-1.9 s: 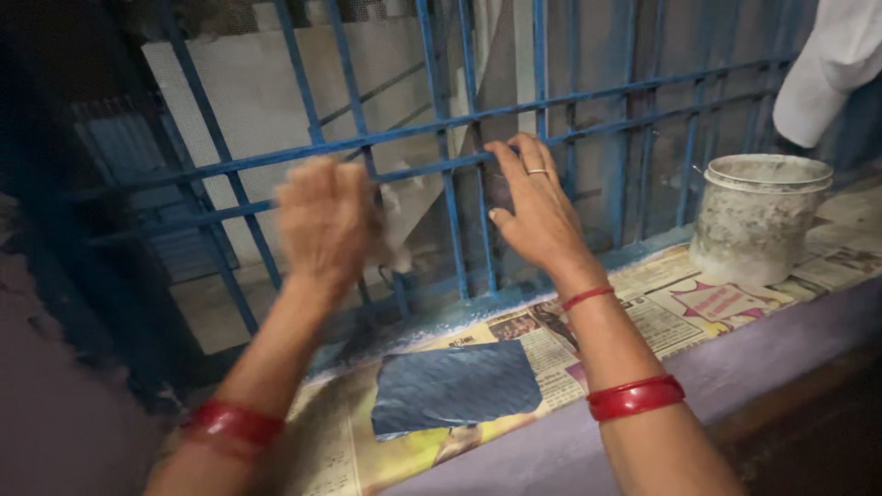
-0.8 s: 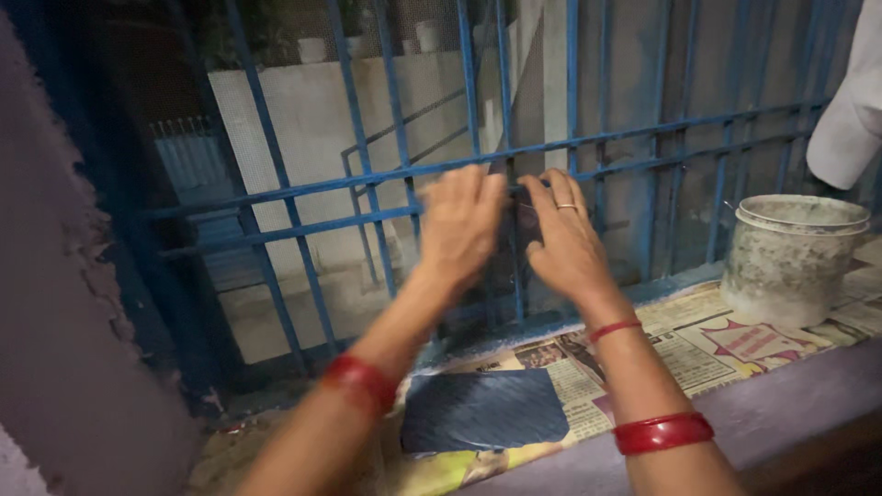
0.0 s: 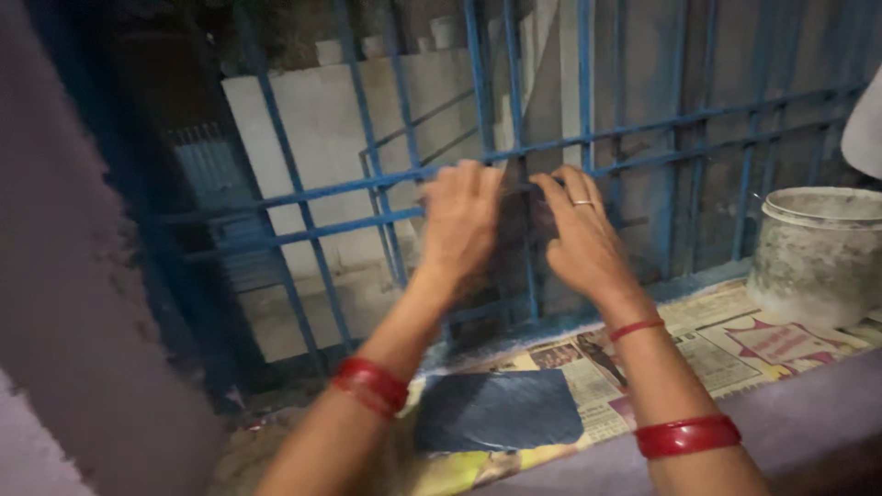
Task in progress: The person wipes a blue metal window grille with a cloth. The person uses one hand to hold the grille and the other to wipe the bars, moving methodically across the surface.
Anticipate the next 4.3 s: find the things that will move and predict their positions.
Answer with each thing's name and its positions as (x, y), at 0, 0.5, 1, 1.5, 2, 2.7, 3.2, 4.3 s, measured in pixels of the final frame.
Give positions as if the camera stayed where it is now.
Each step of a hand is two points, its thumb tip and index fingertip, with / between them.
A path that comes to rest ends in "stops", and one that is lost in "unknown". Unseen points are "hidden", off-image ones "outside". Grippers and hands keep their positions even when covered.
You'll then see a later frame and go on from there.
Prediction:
crumpled beige cloth: (491, 186) (311, 246) (467, 229) (454, 219) (562, 172) (562, 140) (645, 126) (539, 152)
left hand: (485, 204)/(491, 178) (307, 227)/(292, 219) (463, 210)/(459, 199) (438, 197)/(431, 185) (562, 179)/(538, 164) (487, 170)/(473, 133) (496, 182)/(474, 139) (491, 179)/(478, 135)
right hand: (564, 239)/(538, 179) (564, 242)/(536, 181) (568, 237)/(536, 184) (553, 227)/(536, 168) (539, 179)/(530, 149) (570, 166)/(563, 126) (643, 148)/(634, 117) (563, 167)/(547, 149)

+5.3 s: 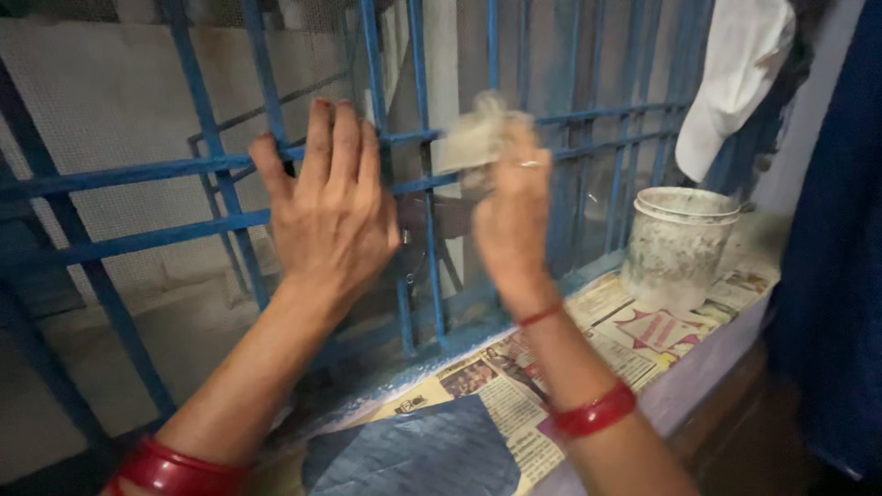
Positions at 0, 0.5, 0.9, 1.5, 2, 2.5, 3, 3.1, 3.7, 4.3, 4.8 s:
crumpled beige cloth: (478, 141) (502, 132) (467, 165) (437, 177) (406, 182) (464, 173) (507, 164) (439, 181) (431, 188) (466, 187) (564, 174)
right hand: (510, 193)/(499, 135) (535, 172)/(512, 117) (481, 174)/(473, 151) (450, 197)/(435, 163) (401, 208)/(390, 178) (463, 174)/(456, 155) (502, 157)/(494, 134) (436, 183)/(428, 167) (439, 198)/(428, 166) (474, 189)/(465, 156) (563, 175)/(563, 141)

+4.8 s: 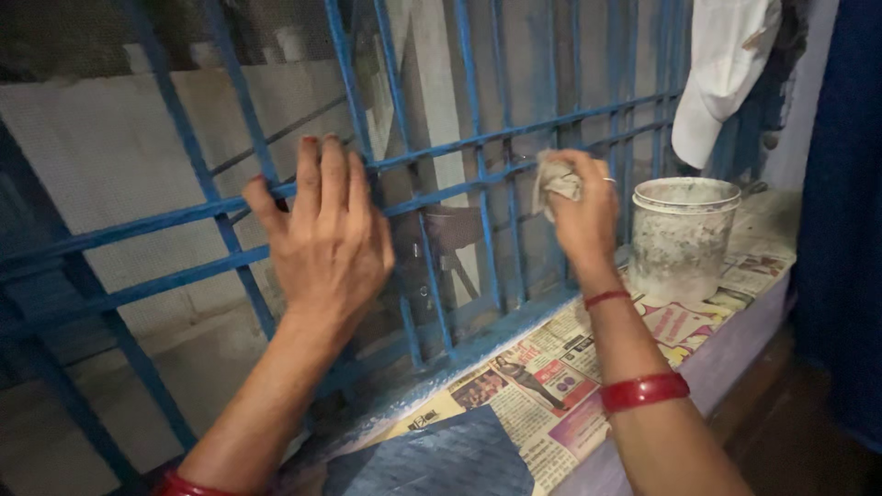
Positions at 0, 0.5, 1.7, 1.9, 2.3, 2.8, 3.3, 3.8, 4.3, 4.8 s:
crumpled beige cloth: (557, 182) (501, 196) (431, 210) (525, 180) (411, 225) (412, 228) (483, 187) (534, 175) (453, 195) (406, 221)
right hand: (555, 183)/(552, 150) (514, 191)/(490, 164) (433, 223)/(419, 193) (520, 174)/(510, 147) (421, 228)/(405, 201) (427, 239)/(400, 209) (490, 185)/(474, 160) (539, 172)/(520, 141) (456, 200)/(442, 175) (412, 236)/(394, 206)

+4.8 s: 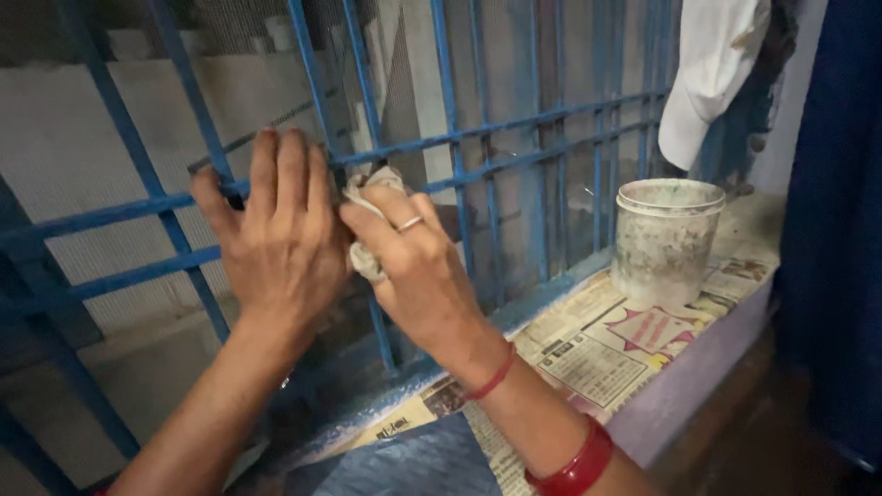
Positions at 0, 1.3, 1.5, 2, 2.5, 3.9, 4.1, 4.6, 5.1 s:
crumpled beige cloth: (372, 220) (371, 222) (417, 194) (373, 223) (453, 188) (461, 67) outside outside outside
left hand: (322, 203)/(304, 151) (326, 204)/(306, 153) (320, 206)/(302, 154) (325, 208)/(303, 155) (319, 208)/(303, 153) (329, 222)/(307, 161) (337, 158)/(310, 71) outside outside
right hand: (380, 236)/(359, 205) (387, 232)/(365, 205) (429, 197)/(412, 172) (379, 238)/(359, 211) (444, 190)/(436, 165) (477, 78)/(469, 33) (403, 4)/outside outside outside

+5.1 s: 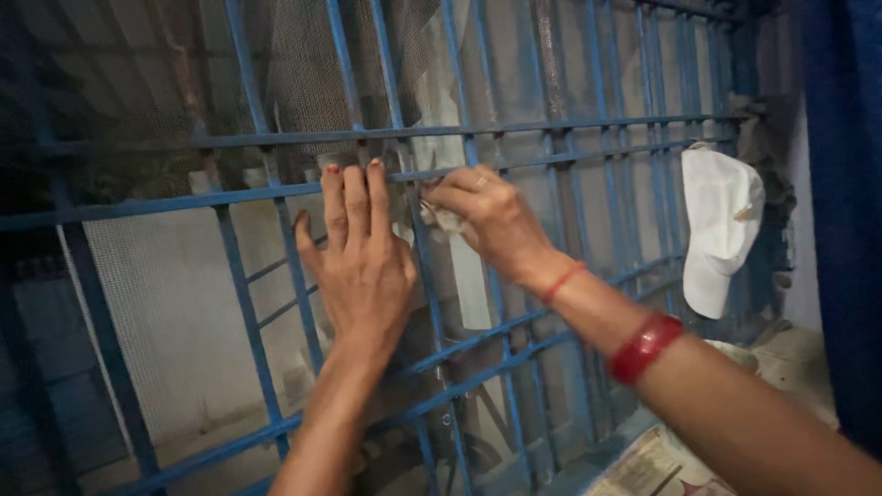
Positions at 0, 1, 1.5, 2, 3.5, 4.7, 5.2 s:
crumpled beige cloth: (442, 212) (508, 201) (521, 273) (519, 279) (551, 277) (556, 283) (555, 288)
right hand: (460, 225)/(435, 218) (516, 208)/(503, 189) (513, 280)/(504, 259) (535, 286)/(507, 261) (544, 289)/(538, 277) (555, 296)/(548, 277) (567, 289)/(553, 276)

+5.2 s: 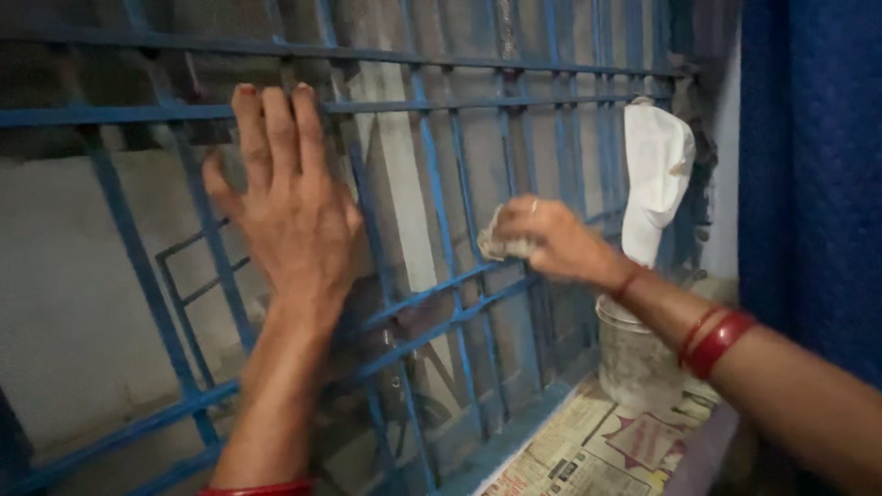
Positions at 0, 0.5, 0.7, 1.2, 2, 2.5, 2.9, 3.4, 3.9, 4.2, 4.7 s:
crumpled beige cloth: (502, 237) (519, 232) (520, 185) (544, 195) (537, 130) (540, 149) (556, 190) (554, 217) (400, 302) (275, 183) (289, 268)
left hand: (313, 172)/(295, 95) (308, 177)/(297, 98) (309, 180)/(300, 98) (307, 176)/(297, 102) (314, 169)/(305, 93) (309, 178)/(300, 95) (309, 180)/(301, 98) (319, 178)/(299, 99) (380, 309)/(363, 259) (257, 238)/(273, 177) (265, 294)/(275, 262)
right hand: (514, 237)/(500, 224) (524, 232)/(533, 209) (533, 171)/(539, 141) (550, 170)/(551, 155) (542, 125)/(537, 118) (556, 137)/(550, 121) (570, 168)/(562, 163) (574, 225)/(566, 205) (437, 340)/(415, 266) (421, 413)/(420, 318) (413, 433)/(398, 340)

